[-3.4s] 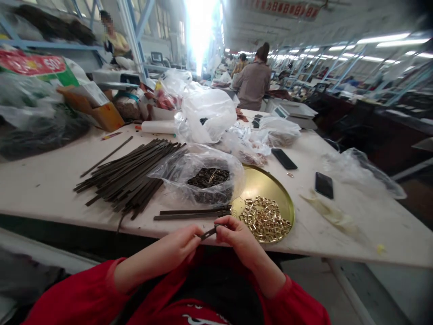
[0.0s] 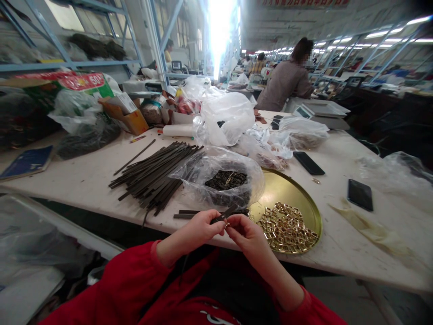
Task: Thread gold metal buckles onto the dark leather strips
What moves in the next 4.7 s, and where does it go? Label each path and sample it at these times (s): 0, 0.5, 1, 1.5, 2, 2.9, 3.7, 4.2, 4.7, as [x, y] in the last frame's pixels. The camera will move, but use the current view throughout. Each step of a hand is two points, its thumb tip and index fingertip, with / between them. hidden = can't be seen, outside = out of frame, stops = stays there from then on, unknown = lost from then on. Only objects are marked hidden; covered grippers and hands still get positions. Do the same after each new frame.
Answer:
dark leather strip: [218, 218] [221, 219] [224, 217] [220, 228] [218, 234] [217, 239] [214, 243] stops
gold metal buckle: [227, 225] [232, 222] [237, 220] [228, 227] [227, 231] [221, 237] stops
left hand: [224, 225]/[222, 231] [231, 225]/[226, 231] [219, 223]/[218, 232] [223, 232]/[225, 233] [223, 239]/[222, 240] [220, 240]/[215, 242] [217, 245]/[216, 248] [222, 247]/[225, 245] [220, 246]/[223, 240]
right hand: [226, 228]/[226, 226] [230, 226]/[231, 218] [240, 220]/[238, 212] [229, 228]/[230, 220] [230, 228]/[231, 225] [230, 250]/[224, 242] [223, 248]/[226, 246] [227, 245]/[229, 243] [229, 251]/[223, 244]

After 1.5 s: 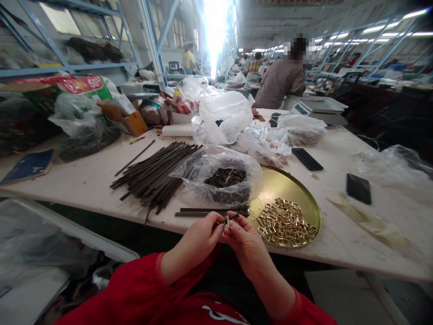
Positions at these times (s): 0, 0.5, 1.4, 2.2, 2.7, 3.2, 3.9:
dark leather strip: [221, 223] [218, 229] [217, 233] [215, 237] [218, 237] [216, 237] [220, 234]
gold metal buckle: [228, 221] [227, 225] [221, 231] [222, 235] stops
left hand: [223, 226]/[225, 228] [223, 233]/[222, 234] [220, 235]/[216, 237] [218, 240]/[217, 242] [222, 240]/[226, 239] [221, 240]/[224, 234] [223, 234]/[229, 236]
right hand: [229, 222]/[230, 215] [230, 222]/[231, 220] [230, 243]/[224, 235] [224, 242]/[226, 240] [228, 239]/[230, 237] [230, 244]/[224, 237] [225, 228]/[226, 221]

